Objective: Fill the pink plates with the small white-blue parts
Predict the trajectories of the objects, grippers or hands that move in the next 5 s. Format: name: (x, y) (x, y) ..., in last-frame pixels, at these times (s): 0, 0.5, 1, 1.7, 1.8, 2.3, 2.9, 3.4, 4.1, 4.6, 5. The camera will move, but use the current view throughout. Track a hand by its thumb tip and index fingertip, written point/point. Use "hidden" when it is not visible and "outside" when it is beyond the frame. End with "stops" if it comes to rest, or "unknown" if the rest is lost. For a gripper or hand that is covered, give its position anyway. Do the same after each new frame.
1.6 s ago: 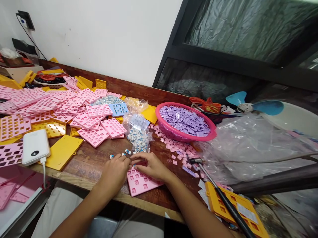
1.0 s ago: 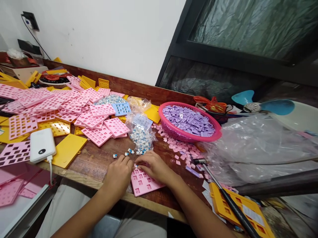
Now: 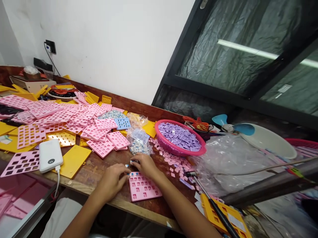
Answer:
pink plate with square holes: (144, 186) (146, 186) (146, 186) (144, 189) (144, 189) (148, 189) (141, 192) (140, 191) (141, 191) (139, 190) (138, 190)
left hand: (129, 175)/(133, 174) (134, 177)/(136, 179) (134, 177)/(136, 180) (128, 169)/(131, 169) (128, 169)/(131, 170) (142, 180)/(142, 180) (136, 181)/(134, 181) (132, 177)/(134, 181) (132, 180)/(131, 182) (132, 180)/(129, 181) (135, 167)/(132, 169)
right hand: (133, 163)/(131, 162) (142, 174)/(138, 172) (142, 171)/(139, 171) (135, 169)/(134, 166) (136, 168)/(134, 166) (150, 176)/(147, 176) (142, 178)/(139, 178) (139, 168)/(137, 166) (143, 179)/(141, 178) (142, 177)/(142, 179) (146, 167)/(144, 167)

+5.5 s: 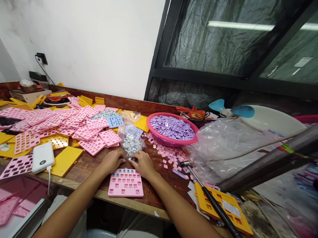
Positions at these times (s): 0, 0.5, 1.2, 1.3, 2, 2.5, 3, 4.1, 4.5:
clear bag of white-blue parts: (131, 141) (131, 141) (131, 141) (131, 141) (135, 145) (134, 145) (137, 149) (137, 150) (133, 146)
left hand: (124, 159)/(124, 160) (122, 175)/(124, 174) (120, 170)/(125, 173) (121, 170)/(124, 174) (136, 149)/(135, 145) (132, 150)/(135, 149) (133, 147)/(131, 140) (134, 138)/(135, 138) (130, 134)/(132, 131)
right hand: (131, 160)/(131, 159) (139, 170)/(139, 170) (138, 169)/(139, 172) (139, 168)/(140, 173) (139, 170)/(139, 173) (140, 156)/(139, 158) (144, 148)/(144, 145) unknown

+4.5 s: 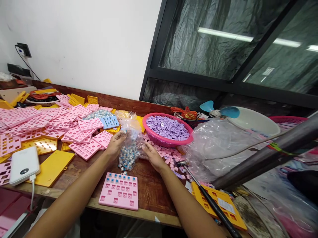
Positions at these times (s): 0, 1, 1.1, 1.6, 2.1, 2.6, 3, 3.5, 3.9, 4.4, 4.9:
left hand: (128, 136)/(129, 132) (129, 137)/(127, 132) (130, 138)/(127, 131) (126, 140)/(128, 132) (132, 145)/(132, 145) (121, 155)/(121, 152) (120, 167)/(122, 163) (121, 158)/(125, 162) (107, 183)/(113, 183) (107, 181)/(114, 182) (109, 181)/(113, 182)
right hand: (143, 146)/(142, 142) (139, 151)/(139, 148) (140, 150)/(140, 148) (140, 150)/(144, 148) (141, 151)/(144, 148) (140, 154)/(142, 154) (133, 162)/(132, 161) (129, 182)/(126, 183) (121, 182)/(121, 182) (121, 178)/(119, 178) (131, 163)/(128, 164)

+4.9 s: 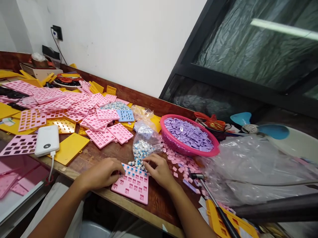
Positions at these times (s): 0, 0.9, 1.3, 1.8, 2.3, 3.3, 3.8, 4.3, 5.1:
pink plate with square holes: (132, 182) (132, 184) (133, 185) (132, 186) (136, 189) (135, 184) (135, 184) (134, 183) (134, 186)
left hand: (121, 175)/(125, 178) (120, 174)/(121, 182) (123, 175)/(124, 178) (129, 164)/(133, 166) (131, 177)/(134, 177) (129, 178)/(127, 179) (128, 178)/(127, 179) (130, 185)/(129, 183) (132, 164)/(136, 169)
right hand: (144, 162)/(142, 162) (141, 165)/(141, 167) (139, 165)/(140, 166) (145, 166)/(143, 165) (145, 167)/(141, 165) (140, 173)/(137, 174) (139, 178)/(141, 179) (139, 176)/(140, 179) (148, 168)/(139, 166)

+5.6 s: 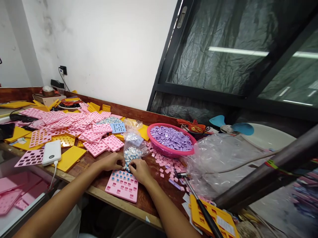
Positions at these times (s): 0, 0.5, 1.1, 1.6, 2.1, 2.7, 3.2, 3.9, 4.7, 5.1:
pink plate with square holes: (123, 185) (123, 185) (121, 182) (121, 182) (121, 181) (121, 180) (122, 181) (122, 181) (122, 180) (122, 175)
left hand: (122, 168)/(124, 167) (113, 182)/(116, 182) (112, 184)/(116, 181) (113, 184)/(114, 185) (113, 178)/(112, 183) (113, 179)/(112, 182) (120, 192)/(126, 178) (125, 164)/(129, 166) (125, 167)/(126, 166) (122, 174)/(124, 173)
right hand: (131, 166)/(129, 167) (131, 169)/(130, 169) (132, 164)/(131, 166) (130, 179)/(130, 183) (131, 176)/(130, 178) (130, 176)/(129, 178) (131, 176)/(130, 177) (131, 176)/(131, 180) (130, 164)/(130, 164) (132, 164)/(132, 166)

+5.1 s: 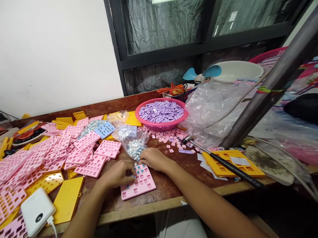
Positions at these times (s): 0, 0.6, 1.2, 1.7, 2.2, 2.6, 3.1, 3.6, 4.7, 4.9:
pink plate with square holes: (137, 182) (132, 178) (131, 178) (131, 178) (132, 178) (131, 178) (131, 178) (133, 179) stops
small white-blue part: hidden hidden hidden hidden hidden (147, 161) (144, 171) hidden (146, 179) (146, 179)
left hand: (136, 181)/(137, 178) (129, 177)/(129, 177) (129, 178)/(126, 176) (127, 176)/(125, 177) (135, 165)/(139, 164) (128, 162)/(131, 161) (131, 161)/(135, 159) (132, 176)/(135, 175) (138, 178)/(134, 178) (137, 177)/(136, 178)
right hand: (140, 162)/(141, 163) (141, 165)/(143, 167) (138, 166)/(142, 166) (139, 169)/(141, 168) (150, 160)/(152, 157) (153, 164)/(151, 163) (146, 176)/(142, 172) (143, 180)/(145, 173) (150, 158)/(152, 156) (149, 162)/(148, 160)

